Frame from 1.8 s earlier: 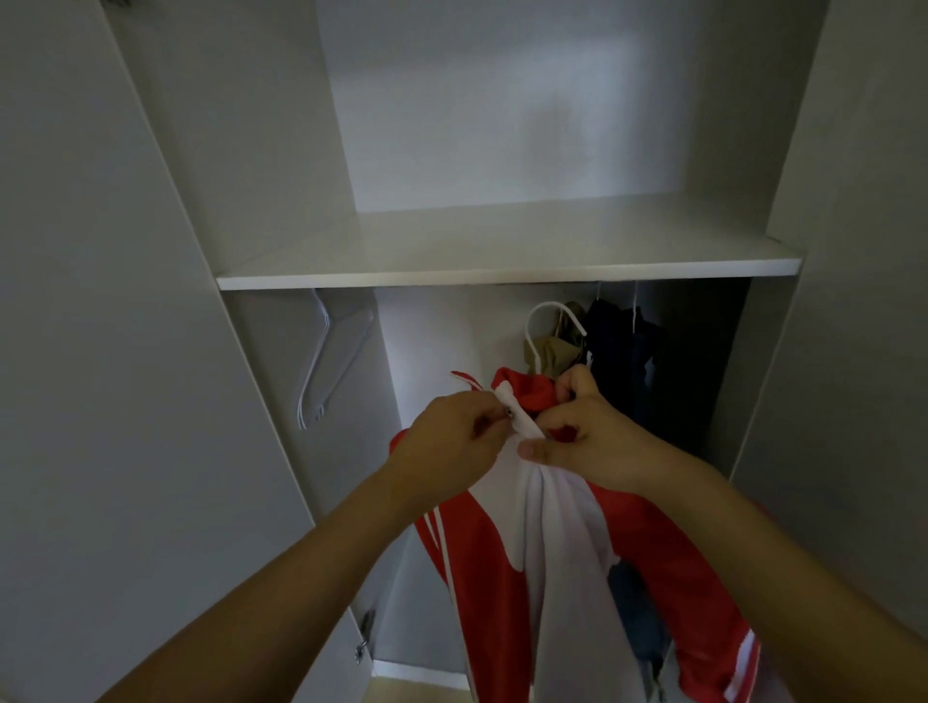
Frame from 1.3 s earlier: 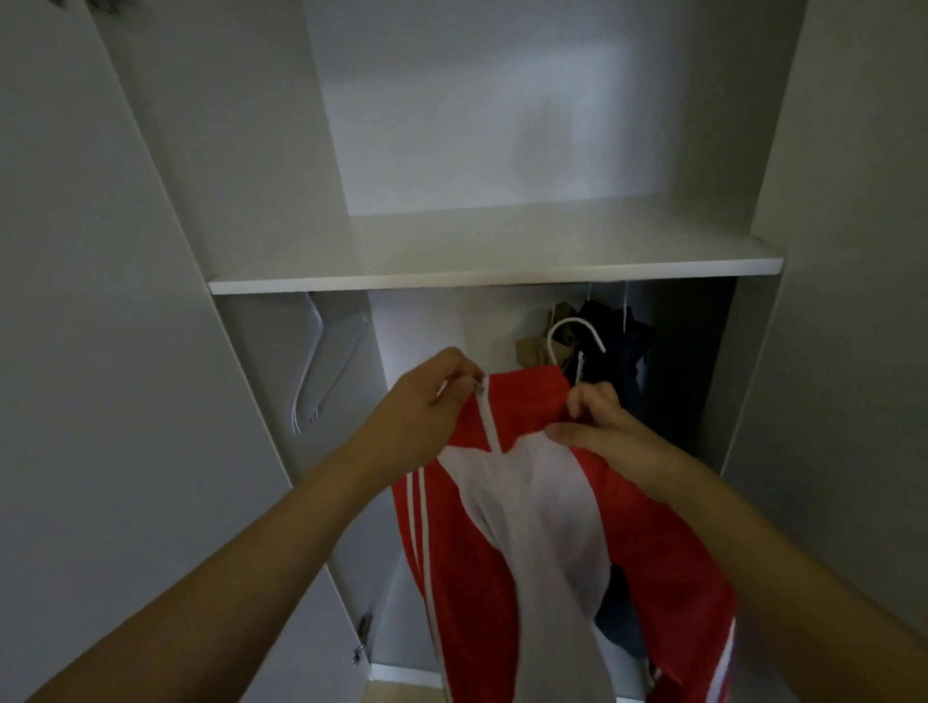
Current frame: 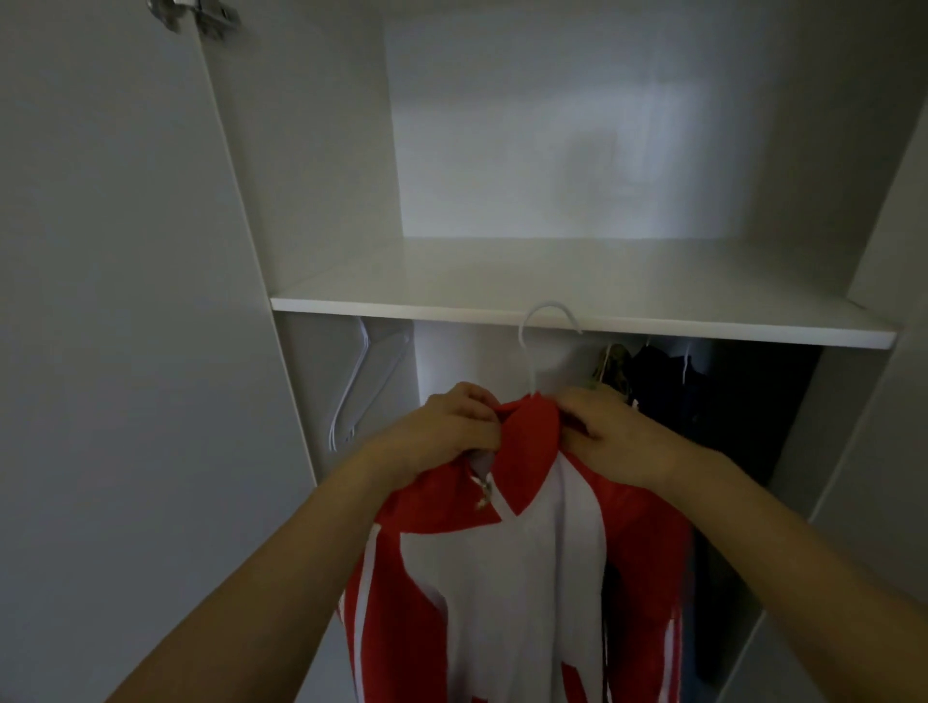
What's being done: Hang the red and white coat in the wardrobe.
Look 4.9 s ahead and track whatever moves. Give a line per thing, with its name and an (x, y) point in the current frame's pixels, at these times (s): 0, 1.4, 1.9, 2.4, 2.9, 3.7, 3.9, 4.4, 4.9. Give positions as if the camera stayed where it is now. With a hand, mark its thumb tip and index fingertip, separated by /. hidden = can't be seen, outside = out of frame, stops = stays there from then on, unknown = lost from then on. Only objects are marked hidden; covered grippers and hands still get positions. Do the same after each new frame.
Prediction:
red and white coat on a hanger: (508, 573) (352, 574) (432, 518) (525, 411) (557, 392) (540, 508) (540, 508) (540, 508) hidden
left hand: (500, 439)/(509, 452) (252, 531)/(248, 548) (398, 465)/(402, 482) (502, 420)/(504, 423) (565, 431)/(558, 434) (612, 454)/(608, 444) (694, 521)/(694, 501) unknown
right hand: (547, 426)/(528, 422) (461, 386)/(458, 405) (485, 412)/(466, 406) (545, 352)/(528, 340) (579, 349)/(569, 353) (700, 445)/(707, 433) (802, 574)/(826, 544) unknown

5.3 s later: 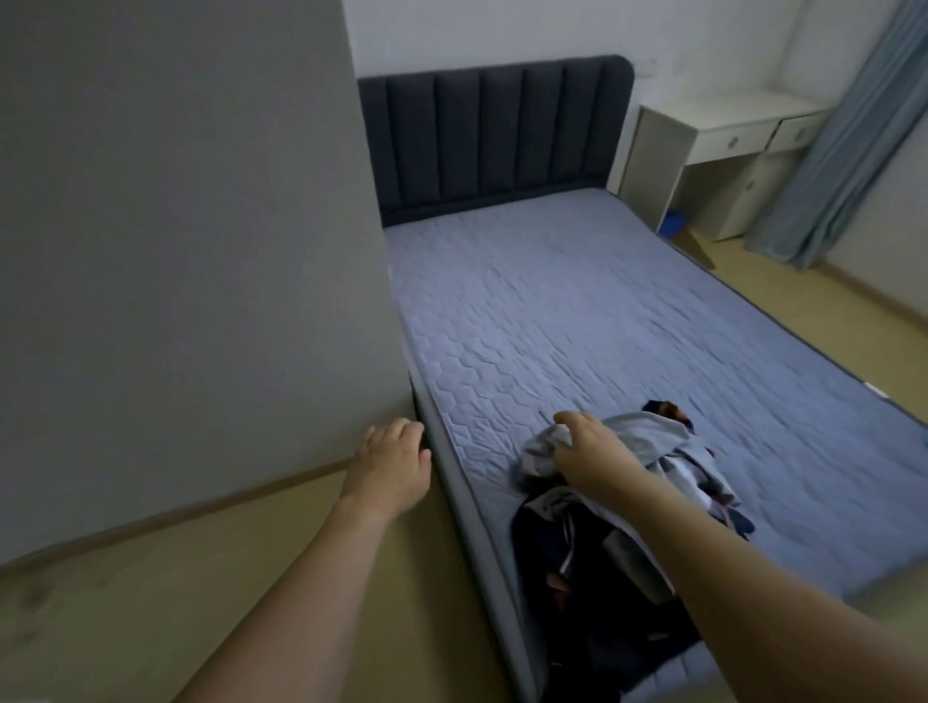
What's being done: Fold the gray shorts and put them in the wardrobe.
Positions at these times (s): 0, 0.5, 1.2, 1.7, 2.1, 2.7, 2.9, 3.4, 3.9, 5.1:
gray shorts: (650, 449) (650, 449) (629, 443) (690, 455) (681, 467) (827, 374) (916, 364) outside (820, 424) (842, 432)
left hand: (426, 447)/(420, 428) (605, 414)/(594, 412) (588, 434)/(576, 442) (681, 490)/(681, 485) (714, 473)/(680, 452) (788, 380)/(784, 386) (866, 368)/(876, 369) (886, 345)/(881, 346) (741, 414)/(721, 435) (828, 484)/(803, 496)
right hand: (558, 444)/(555, 414) (746, 391)/(727, 372) (644, 439)/(637, 431) (668, 416)/(647, 402) (650, 440)/(639, 411) (804, 339)/(788, 366) (908, 335)/(879, 357) (906, 302)/(901, 321) (785, 378)/(785, 371) (888, 407)/(877, 397)

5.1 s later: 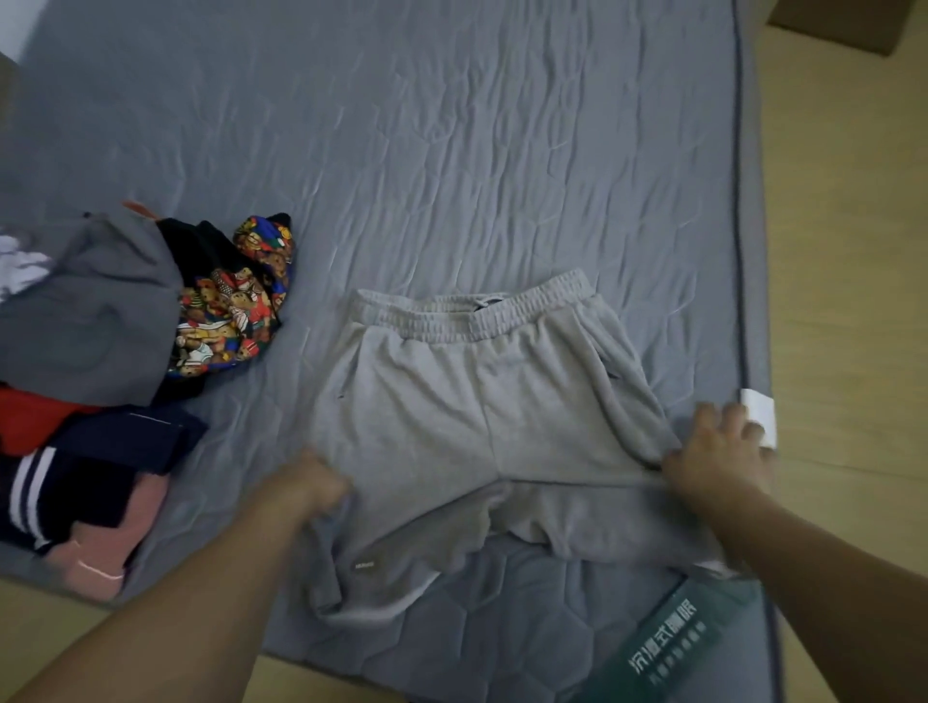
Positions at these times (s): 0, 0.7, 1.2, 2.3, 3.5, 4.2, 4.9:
gray shorts: (493, 435) (484, 382) (487, 400) (489, 407) (484, 392) (580, 424) (595, 413)
left hand: (345, 490)/(320, 479) (356, 252)/(329, 235) (574, 454)/(570, 451) (296, 503)/(291, 507) (363, 256)/(361, 265) (560, 272)/(537, 239) (557, 214)/(537, 223)
right hand: (681, 452)/(696, 422) (583, 235)/(597, 211) (691, 460)/(745, 469) (451, 594)/(449, 606) (396, 520)/(397, 517) (640, 482)/(656, 461) (739, 451)/(745, 439)

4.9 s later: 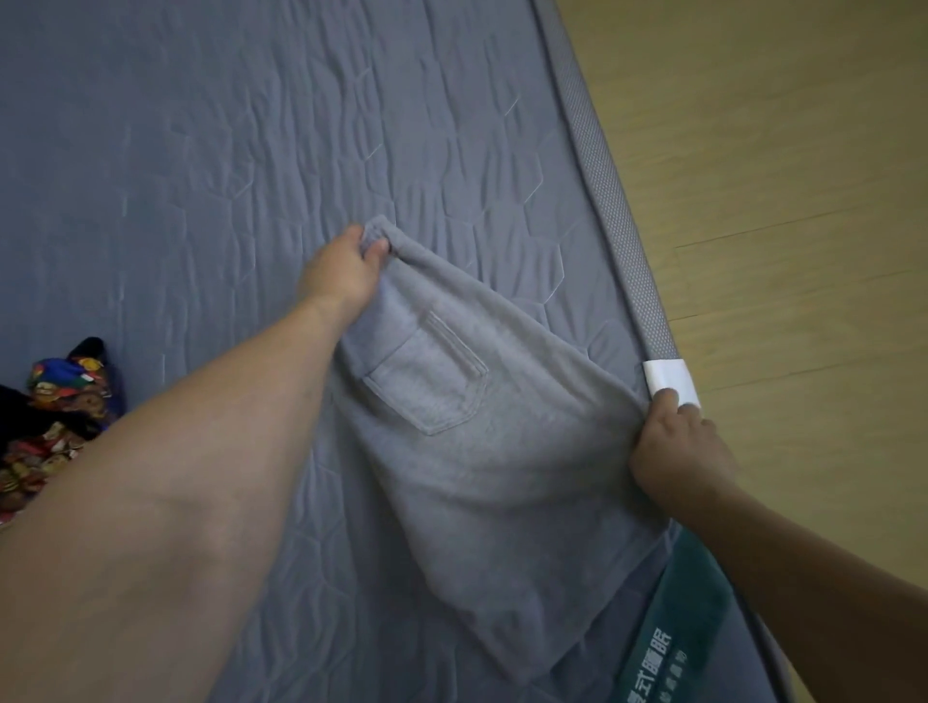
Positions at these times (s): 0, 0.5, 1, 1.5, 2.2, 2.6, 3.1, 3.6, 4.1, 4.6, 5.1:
gray shorts: (496, 449) (497, 451) (479, 423) (484, 440) (494, 450) (491, 445) (491, 446) (508, 559) (436, 500) (419, 491) (450, 487)
left hand: (378, 240)/(364, 255) (404, 253)/(395, 258) (542, 605)/(540, 524) (458, 619)/(450, 583) (488, 604)/(498, 598) (494, 617)/(473, 590) (481, 615)/(481, 560) (447, 650)/(476, 666) (361, 502)/(326, 514) (268, 483)/(283, 499) (397, 423)/(374, 434)
right hand: (661, 435)/(664, 416) (612, 493)/(624, 465) (616, 474)/(632, 455) (620, 483)/(652, 461) (673, 462)/(676, 468) (662, 472)/(660, 456) (655, 500)/(647, 486) (688, 514)/(693, 520) (440, 424)/(506, 363) (440, 353)/(472, 360) (511, 414)/(548, 434)

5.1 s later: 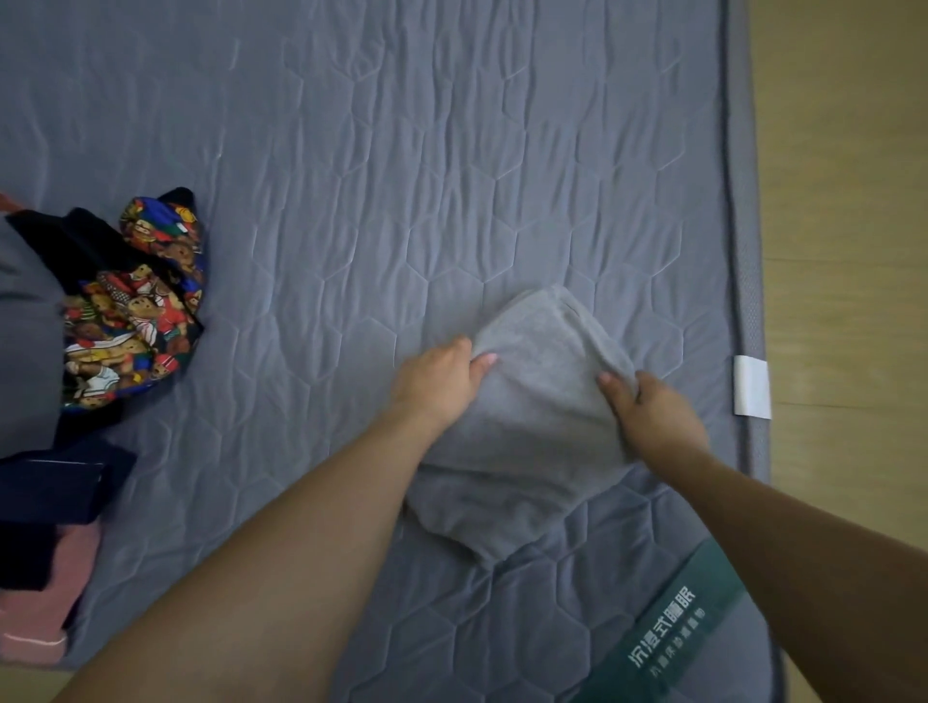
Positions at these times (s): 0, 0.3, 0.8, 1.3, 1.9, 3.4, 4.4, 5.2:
gray shorts: (525, 423) (528, 413) (538, 422) (543, 429) (529, 403) hidden hidden hidden
left hand: (491, 352)/(458, 357) (491, 341)/(456, 326) (656, 371)/(637, 372) (685, 356)/(670, 361) (490, 325)/(462, 356) unknown
right hand: (604, 371)/(626, 399) (664, 334)/(665, 356) (583, 444)/(582, 443) (571, 463)/(576, 460) (590, 384)/(593, 405) unknown

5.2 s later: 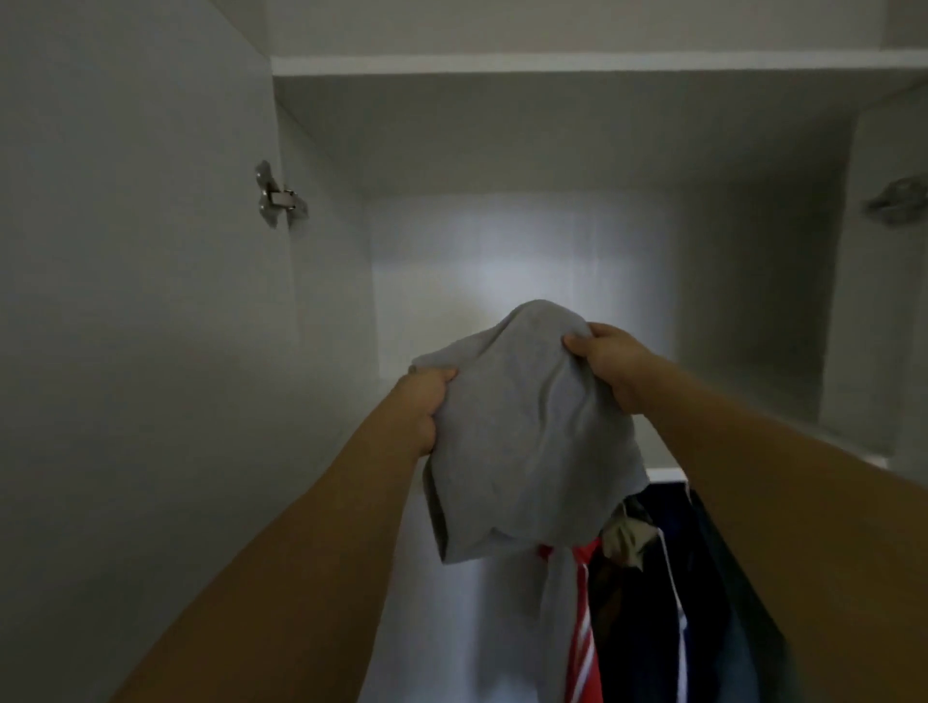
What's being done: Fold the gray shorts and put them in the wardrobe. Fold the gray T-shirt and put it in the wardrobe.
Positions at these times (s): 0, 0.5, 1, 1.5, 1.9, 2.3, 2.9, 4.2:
gray shorts: (525, 432) (443, 348) (434, 390) (434, 387) (448, 381) (448, 381) (448, 381) hidden
left hand: (460, 372)/(454, 379) (397, 344)/(379, 351) (417, 362)/(403, 354) (423, 371)/(409, 371) (458, 356)/(446, 343) (578, 374)/(566, 351) outside unknown
right hand: (563, 332)/(568, 331) (456, 303)/(454, 298) (431, 372)/(436, 370) (443, 373)/(451, 372) (507, 365)/(520, 348) (648, 399)/(666, 367) unknown

